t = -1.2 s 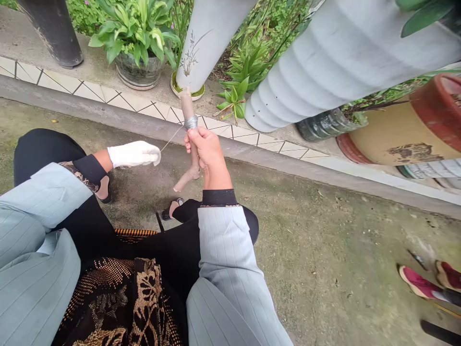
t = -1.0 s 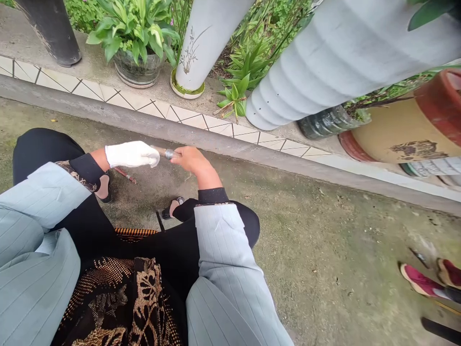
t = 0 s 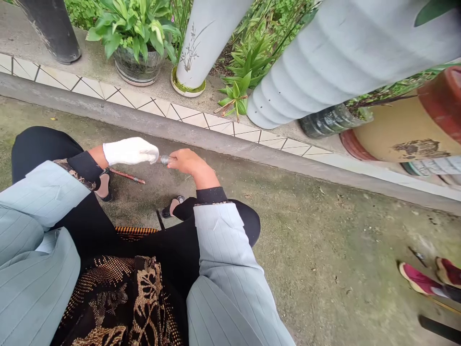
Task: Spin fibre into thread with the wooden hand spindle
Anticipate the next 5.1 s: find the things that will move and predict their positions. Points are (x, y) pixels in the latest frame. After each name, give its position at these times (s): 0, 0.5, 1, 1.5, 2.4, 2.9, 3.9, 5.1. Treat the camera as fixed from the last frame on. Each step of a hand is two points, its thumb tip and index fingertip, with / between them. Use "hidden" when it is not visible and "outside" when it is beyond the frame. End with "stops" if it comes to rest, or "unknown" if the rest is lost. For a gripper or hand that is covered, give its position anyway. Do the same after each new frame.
crooked wooden stick wound with grey thread: (165, 160) (188, 125) (173, 133) (166, 146) (153, 172) (173, 135) (159, 167) (169, 137)
small reddish wooden spindle: (128, 176) (128, 174) (132, 179) (128, 178) (120, 175) (130, 182) (129, 184) (140, 187)
left hand: (154, 159)/(150, 163) (157, 152)/(155, 159) (158, 162)/(154, 165) (155, 151)/(149, 157) (152, 160)/(150, 163) (152, 162)/(149, 167) (152, 160)/(146, 164) (153, 145)/(151, 152)
right hand: (170, 167)/(170, 166) (185, 128)/(184, 137) (174, 142)/(176, 142) (165, 156)/(167, 155) (159, 180)/(158, 180) (171, 142)/(175, 143) (165, 172)/(167, 172) (164, 146)/(165, 148)

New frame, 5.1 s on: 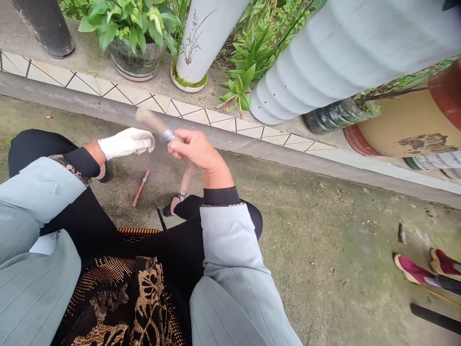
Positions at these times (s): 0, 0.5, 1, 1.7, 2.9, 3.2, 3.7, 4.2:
crooked wooden stick wound with grey thread: (169, 136) (161, 167) (178, 129) (180, 128) (169, 140) (158, 174) (176, 132) (155, 169)
small reddish wooden spindle: (140, 188) (141, 189) (145, 187) (150, 185) (153, 181) (158, 182) (156, 175) hidden
left hand: (153, 145)/(151, 152) (152, 159)/(148, 163) (156, 163)/(152, 167) (158, 152)/(154, 160) (165, 165)/(157, 172) (157, 167)/(148, 170) (163, 165)/(155, 170) (158, 155)/(151, 161)
right hand: (165, 146)/(166, 148) (166, 173)/(168, 173) (173, 137)/(176, 141) (172, 139)/(174, 143) (169, 148)/(173, 150) (166, 179)/(168, 181) (175, 139)/(179, 143) (160, 176)/(162, 176)

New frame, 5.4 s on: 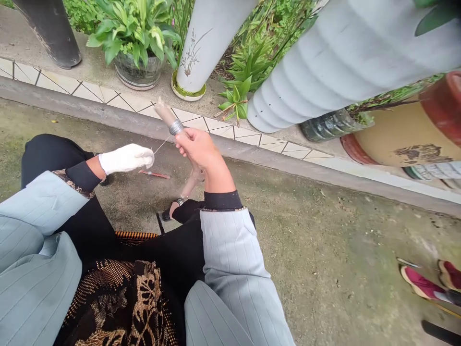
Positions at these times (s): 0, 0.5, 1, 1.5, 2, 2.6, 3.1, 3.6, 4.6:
crooked wooden stick wound with grey thread: (177, 130) (174, 134) (169, 152) (200, 120) (177, 144) (171, 151) (167, 168) (209, 119) (178, 137)
small reddish wooden spindle: (154, 174) (151, 161) (146, 159) (155, 154) (149, 164) (137, 158) hidden hidden (134, 162)
left hand: (152, 162)/(147, 167) (161, 139)/(155, 146) (160, 157)/(152, 160) (166, 143)/(160, 150) (159, 158)/(153, 162) (163, 151)/(156, 155) (164, 158)/(158, 162) (167, 163)/(160, 168) (164, 150)/(158, 156)
right hand: (171, 136)/(174, 143) (176, 140)/(175, 145) (174, 158)/(176, 160) (200, 126)/(198, 134) (179, 153)/(182, 156) (175, 159)/(178, 160) (173, 172)/(176, 173) (199, 121)/(196, 130) (177, 149)/(179, 151)

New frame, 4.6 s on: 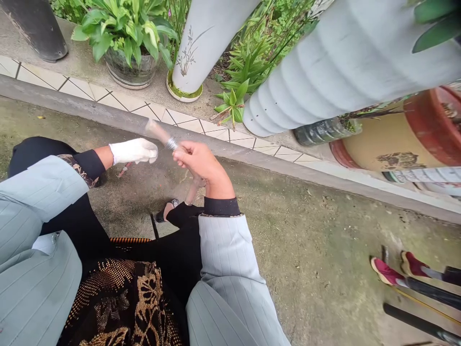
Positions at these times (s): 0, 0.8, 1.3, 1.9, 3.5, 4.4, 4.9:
crooked wooden stick wound with grey thread: (172, 144) (173, 163) (165, 166) (190, 135) (160, 160) (164, 149) (147, 183)
small reddish wooden spindle: (126, 168) (136, 173) (132, 175) (126, 177) hidden (127, 198) (127, 205)
right hand: (172, 156)/(173, 158) (175, 173)/(176, 172) (168, 172)/(172, 173) (187, 142)/(188, 144) (155, 172)/(154, 169) (161, 160)/(162, 162) (153, 188)/(155, 184)

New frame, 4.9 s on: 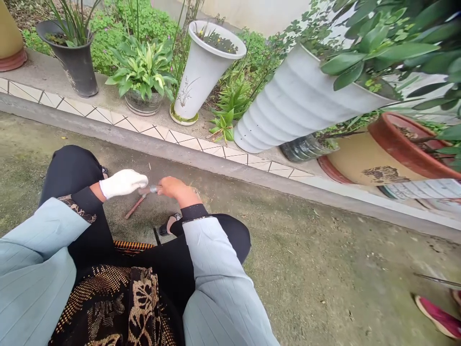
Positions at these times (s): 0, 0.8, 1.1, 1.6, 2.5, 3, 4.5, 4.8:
crooked wooden stick wound with grey thread: (153, 189) (162, 174) (156, 200) (168, 160) (168, 163) (146, 201) (166, 164) (156, 189)
small reddish wooden spindle: (135, 206) (141, 207) (138, 209) (140, 209) (152, 207) (149, 197) (155, 201) (153, 199)
left hand: (144, 184)/(143, 187) (149, 192)/(144, 198) (147, 190)/(142, 194) (150, 193)/(145, 198) (150, 193)/(145, 198) (144, 178)/(142, 183) (151, 192)/(146, 197) (150, 189)/(145, 194)
right hand: (159, 193)/(160, 191) (165, 180)/(168, 177) (164, 202)/(164, 200) (169, 167)/(170, 169) (169, 170)/(171, 170) (155, 207)/(155, 208) (168, 173)/(171, 171) (161, 195)/(163, 195)

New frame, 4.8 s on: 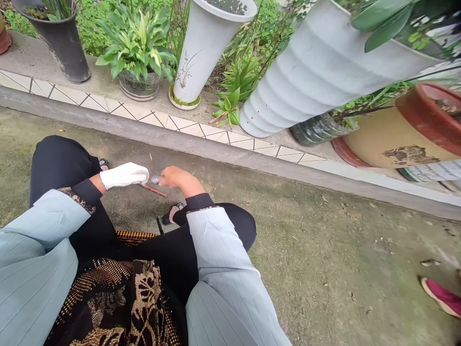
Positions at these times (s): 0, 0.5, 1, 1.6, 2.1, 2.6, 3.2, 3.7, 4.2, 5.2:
crooked wooden stick wound with grey thread: (156, 180) (167, 149) (153, 189) (168, 144) (147, 191) (170, 150) (167, 152) (156, 178) (172, 152) (156, 176)
small reddish wooden spindle: (153, 189) (149, 188) (145, 186) (149, 184) (140, 183) (160, 168) (153, 168) (145, 177) (138, 176) (130, 184)
right hand: (161, 185)/(164, 185) (166, 158)/(169, 161) (161, 193)/(161, 194) (168, 151)/(167, 154) (154, 194)/(155, 193) (171, 159)/(173, 160) (165, 162)/(167, 165) (161, 184)/(163, 183) (171, 159)/(174, 161) (160, 181)/(162, 181)

